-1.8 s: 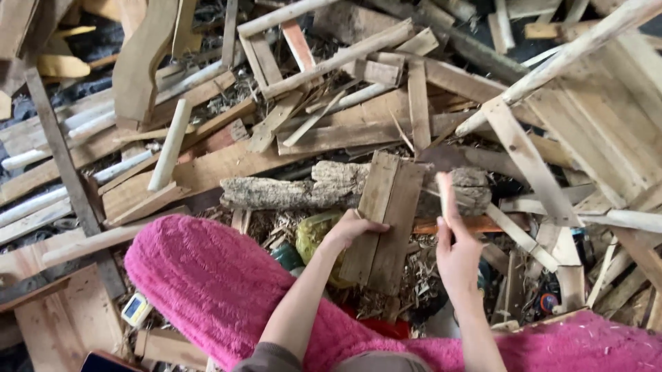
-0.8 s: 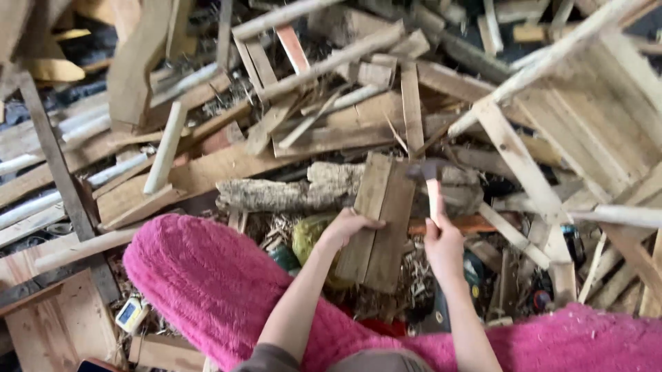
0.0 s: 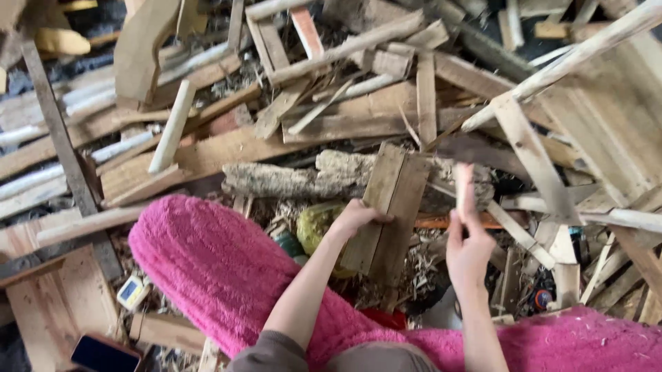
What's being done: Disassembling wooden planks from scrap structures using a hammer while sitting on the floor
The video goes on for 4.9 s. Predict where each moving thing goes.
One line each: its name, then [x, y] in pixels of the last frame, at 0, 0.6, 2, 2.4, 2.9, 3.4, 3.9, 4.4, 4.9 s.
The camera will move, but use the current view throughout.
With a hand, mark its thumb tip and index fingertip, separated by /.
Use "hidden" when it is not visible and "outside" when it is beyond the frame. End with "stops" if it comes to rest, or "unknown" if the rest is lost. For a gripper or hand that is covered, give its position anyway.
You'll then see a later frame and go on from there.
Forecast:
claw hammer with orange shaft and black grip: [464, 213] [465, 210] [455, 220] [461, 217] [433, 218] [476, 216] [468, 208] [458, 196] [443, 180]
two-plank wooden panel with nailed cross strip: [386, 213] [387, 210] [377, 219] [375, 220] [371, 221] [365, 198] [415, 229] [447, 278] [445, 296]
left hand: [395, 220]/[383, 211] [397, 218]/[385, 210] [380, 227]/[370, 218] [383, 231]/[369, 221] [379, 232]/[366, 219] [370, 211]/[357, 194] [410, 255]/[409, 218] [418, 296]/[428, 265] [426, 314]/[432, 272]
right hand: [450, 206]/[450, 192] [452, 210]/[450, 204] [442, 222]/[452, 190] [452, 218]/[449, 213] [426, 222]/[430, 212] [476, 221]/[476, 220] [506, 260]/[500, 177] [642, 258]/[607, 299] [635, 261]/[606, 310]

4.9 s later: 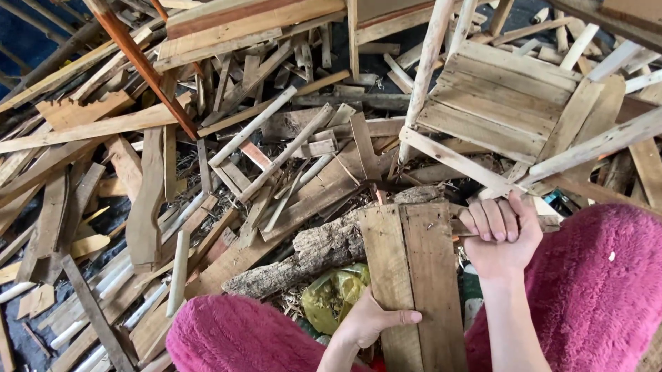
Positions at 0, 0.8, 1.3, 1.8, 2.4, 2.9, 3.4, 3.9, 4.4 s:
two-plank wooden panel with nailed cross strip: [416, 293] [418, 293] [416, 291] [413, 244] [424, 255] [432, 267] [450, 265] [451, 258] [451, 240]
left hand: [415, 319]/[411, 281] [423, 314]/[417, 286] [422, 312]/[412, 288] [395, 281]/[392, 265] [404, 285]/[401, 264] [412, 280]/[407, 253] [453, 308]/[407, 243] [455, 309]/[408, 244] [442, 315]/[409, 246]
right hand: [514, 193]/[519, 239] [533, 191]/[531, 237] [517, 192]/[526, 226] [464, 209]/[435, 192] [454, 244]/[420, 194] [480, 271]/[430, 180] [426, 234]/[424, 182] [440, 216]/[452, 190] [477, 207]/[488, 197]

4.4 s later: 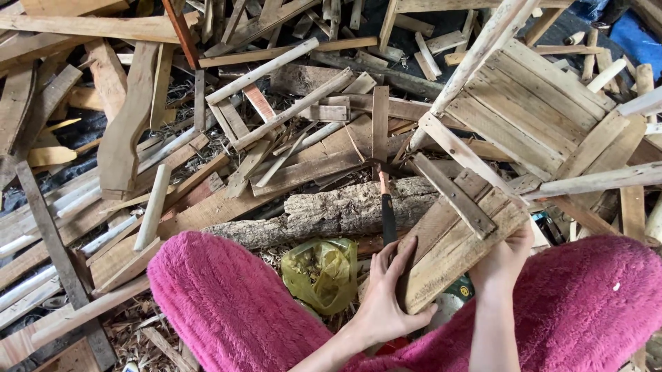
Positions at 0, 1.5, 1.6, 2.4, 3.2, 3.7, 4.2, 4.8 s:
two-plank wooden panel with nailed cross strip: [455, 241] [229, 223] [235, 223] [390, 262] [418, 286] [392, 269] [378, 264] [401, 256]
left hand: [433, 311]/[413, 239] [225, 258]/[233, 238] [230, 264]/[239, 244] [363, 329]/[378, 287] [379, 336]/[401, 303] unknown
right hand: [485, 214]/[498, 206] [345, 268]/[341, 265] [338, 267]/[333, 264] [449, 228]/[470, 210] [450, 250]/[477, 234] [484, 241]/[492, 235] [451, 242]/[424, 217] [424, 236]/[429, 203]

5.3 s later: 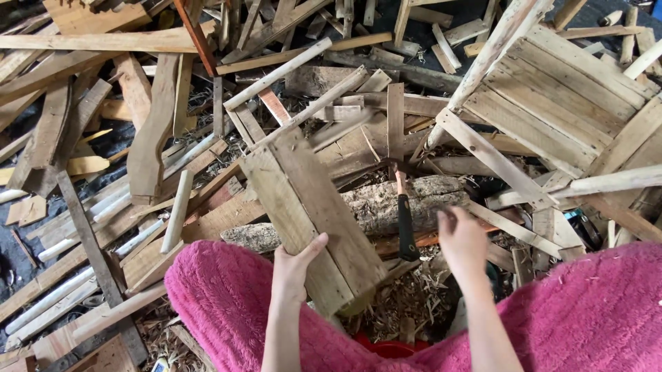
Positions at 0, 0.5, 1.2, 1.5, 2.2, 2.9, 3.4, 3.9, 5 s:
claw hammer with orange shaft and black grip: [403, 200] [402, 205] [431, 226] [412, 226] [416, 230] [423, 232] [434, 235] [443, 240] [447, 236]
two-plank wooden panel with nailed cross strip: [312, 220] [310, 214] [391, 233] [393, 236] [406, 243] [405, 246] [407, 247] [407, 249] [405, 255]
left hand: [325, 239]/[312, 240] [336, 230]/[322, 233] [403, 241]/[390, 239] [401, 246]/[390, 245] [410, 256]/[401, 255] [409, 251]/[381, 207] [412, 249]/[392, 212] stops
right hand: [437, 213]/[444, 208] [393, 209]/[395, 217] [411, 229]/[405, 226] [405, 237]/[400, 232] [408, 238]/[409, 202] [415, 241]/[418, 206] [427, 238]/[431, 214] [434, 245]/[432, 241] [441, 240]/[440, 234]

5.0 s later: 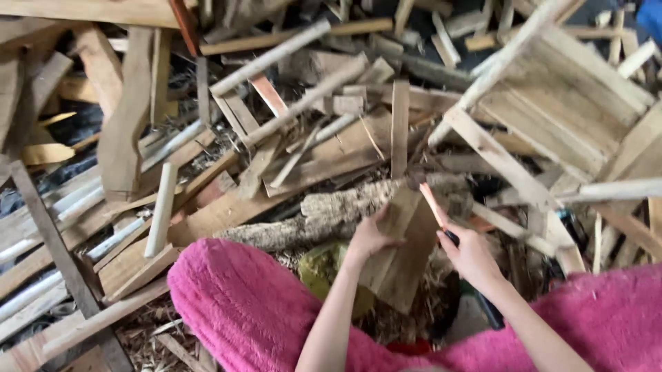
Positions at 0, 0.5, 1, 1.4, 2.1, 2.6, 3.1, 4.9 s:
claw hammer with orange shaft and black grip: [448, 231] [444, 235] [440, 236] [466, 232] [449, 245] [456, 240] [463, 231] hidden
two-plank wooden panel with nailed cross strip: [401, 248] [399, 245] [402, 241] [402, 243] [403, 242] [401, 241] [401, 240] [395, 220]
left hand: [411, 240]/[392, 204] [412, 239]/[395, 203] [410, 240]/[392, 202] [408, 242]/[392, 203] [410, 243]/[396, 205] [409, 243]/[395, 204] [406, 243]/[392, 203] [395, 246]/[380, 216]
right hand: [443, 235]/[440, 229] [440, 238]/[435, 226] [433, 242]/[430, 229] [453, 226]/[456, 207] [443, 245]/[443, 231] [446, 238]/[447, 224] [451, 230]/[451, 218] unknown

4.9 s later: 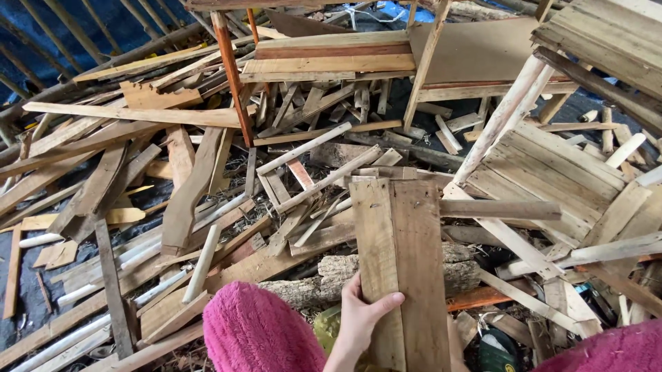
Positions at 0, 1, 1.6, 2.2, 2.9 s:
claw hammer with orange shaft and black grip: hidden [463, 309] [474, 301] [474, 306] [464, 310]
two-plank wooden panel with nailed cross strip: [400, 274] [409, 303] [406, 297] [406, 301] [334, 247]
left hand: [400, 297]/[387, 272] [410, 308]/[403, 306] [404, 304]/[394, 309] [403, 306]/[396, 305] [345, 254]/[337, 260]

